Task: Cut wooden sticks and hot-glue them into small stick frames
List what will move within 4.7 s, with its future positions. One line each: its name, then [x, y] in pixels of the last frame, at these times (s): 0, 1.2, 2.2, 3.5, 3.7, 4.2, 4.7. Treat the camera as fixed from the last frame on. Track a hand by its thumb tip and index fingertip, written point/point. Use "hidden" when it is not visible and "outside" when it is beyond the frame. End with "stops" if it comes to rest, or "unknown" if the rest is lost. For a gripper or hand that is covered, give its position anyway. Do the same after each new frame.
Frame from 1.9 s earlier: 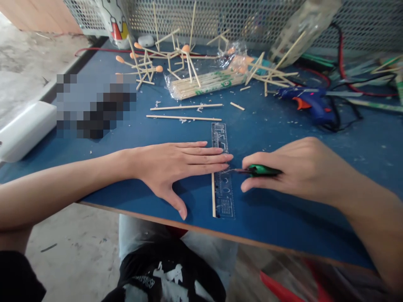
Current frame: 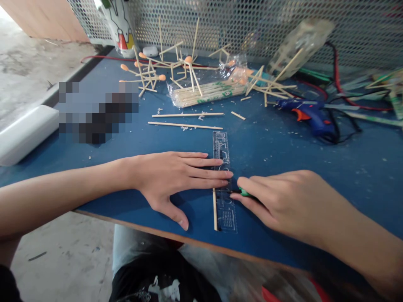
right hand: [235, 193]/[246, 197] [239, 189]/[248, 192] [241, 191]/[244, 192] [234, 189]/[240, 191] [239, 191]/[248, 194] stops

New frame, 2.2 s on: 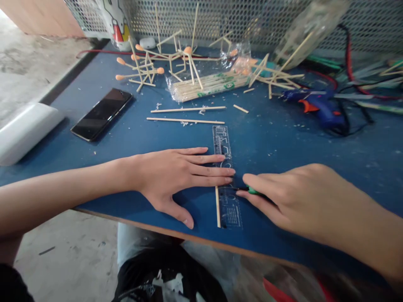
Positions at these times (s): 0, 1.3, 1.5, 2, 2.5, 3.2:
green utility knife: [253, 191] [241, 191] [253, 188] [250, 188] [248, 187] [247, 186]
right hand: [243, 187]/[247, 187] [237, 185]/[243, 186] [241, 187]/[251, 190] [240, 187]/[250, 191] [239, 185]/[249, 188] [235, 187]/[242, 188]

